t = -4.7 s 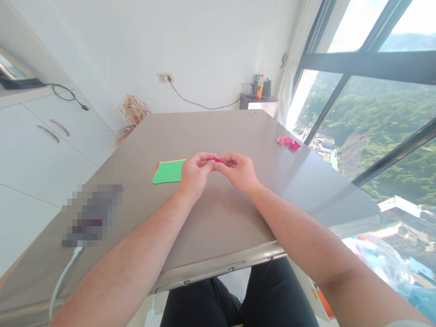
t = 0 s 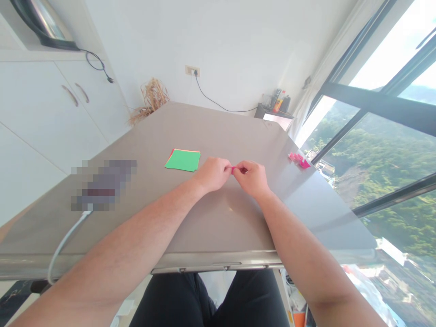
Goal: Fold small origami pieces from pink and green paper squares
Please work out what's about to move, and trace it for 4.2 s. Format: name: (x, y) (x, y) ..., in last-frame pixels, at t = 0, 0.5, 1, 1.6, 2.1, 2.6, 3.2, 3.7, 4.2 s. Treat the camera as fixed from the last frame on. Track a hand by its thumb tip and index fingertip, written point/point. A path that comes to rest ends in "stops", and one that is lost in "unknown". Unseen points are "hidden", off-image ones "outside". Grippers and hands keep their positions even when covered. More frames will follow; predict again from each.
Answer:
left hand: (230, 169)/(230, 177) (230, 170)/(234, 176) (230, 166)/(235, 170) (233, 168)/(232, 174) (233, 164)/(233, 168) (232, 165)/(231, 169) (231, 172)/(228, 179) (231, 174)/(227, 182) (232, 167)/(232, 176)

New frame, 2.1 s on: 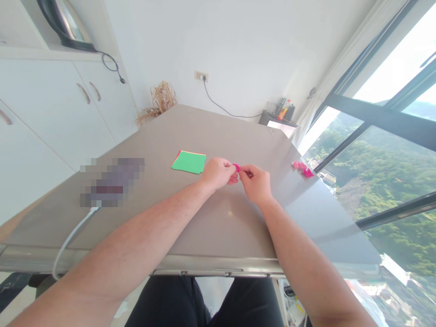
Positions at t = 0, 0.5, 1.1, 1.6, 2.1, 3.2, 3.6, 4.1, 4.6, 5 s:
left hand: (238, 168)/(237, 172) (236, 169)/(235, 173) (235, 176)/(231, 183) (235, 179)/(231, 186) (236, 172)/(236, 180) (240, 169)/(237, 172) (239, 171)/(237, 170) (237, 171)/(239, 168) (238, 172)/(238, 172) (236, 171)/(236, 172)
right hand: (241, 172)/(236, 172) (241, 175)/(238, 175) (240, 178)/(240, 181) (240, 178)/(240, 184) (242, 171)/(238, 175) (238, 170)/(240, 173) (238, 172)/(240, 170) (239, 172)/(239, 174) stops

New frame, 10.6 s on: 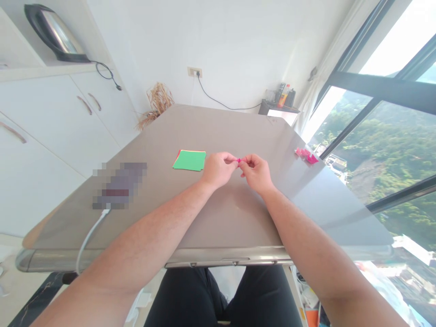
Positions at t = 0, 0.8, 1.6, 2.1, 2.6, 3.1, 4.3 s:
small folded pink origami paper: (239, 161) (240, 166) (238, 160) (237, 162) (237, 164) (232, 166) (236, 170)
left hand: (238, 163)/(238, 163) (239, 167)/(240, 168) (239, 163)/(238, 162) (238, 164)/(236, 164) (237, 168)/(235, 168) (235, 162)/(232, 163) (234, 167)/(235, 172)

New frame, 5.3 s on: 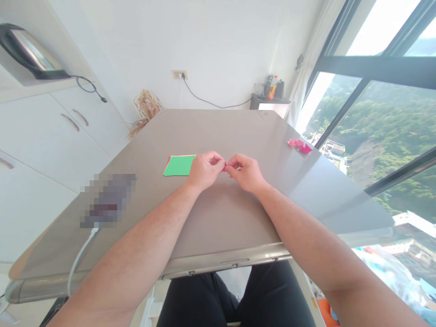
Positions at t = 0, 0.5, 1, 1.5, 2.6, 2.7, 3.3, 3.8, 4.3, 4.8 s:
small folded pink origami paper: (225, 167) (224, 161) (223, 158) (221, 157) (230, 158) (229, 158) (228, 161) stops
left hand: (224, 163)/(224, 165) (220, 155)/(218, 156) (218, 151)/(214, 153) (214, 151)/(212, 153) (228, 160)/(225, 154) (229, 164)/(229, 154) (227, 162)/(229, 160) (228, 163)/(229, 161) (227, 163)/(227, 165) (228, 163)/(226, 164)
right hand: (227, 168)/(230, 170) (229, 162)/(233, 164) (231, 157)/(237, 158) (230, 158)/(236, 158) (229, 161)/(229, 159) (230, 162)/(228, 160) (229, 163)/(227, 162) (229, 163)/(228, 165) (227, 164)/(230, 168) (227, 164)/(230, 169)

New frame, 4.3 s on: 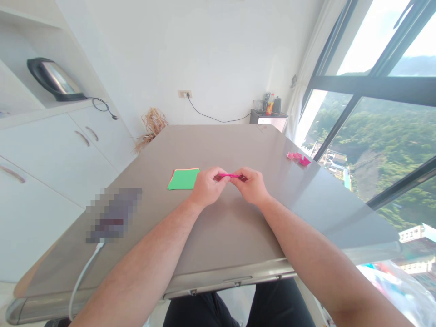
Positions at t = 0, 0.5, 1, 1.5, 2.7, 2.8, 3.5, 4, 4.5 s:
left hand: (230, 177)/(229, 179) (231, 177)/(229, 178) (229, 177)/(227, 180) (228, 175)/(226, 177) (231, 179)/(228, 180) (230, 178)/(228, 180) (224, 168)/(222, 172) (225, 171)/(224, 173) (229, 176)/(228, 177)

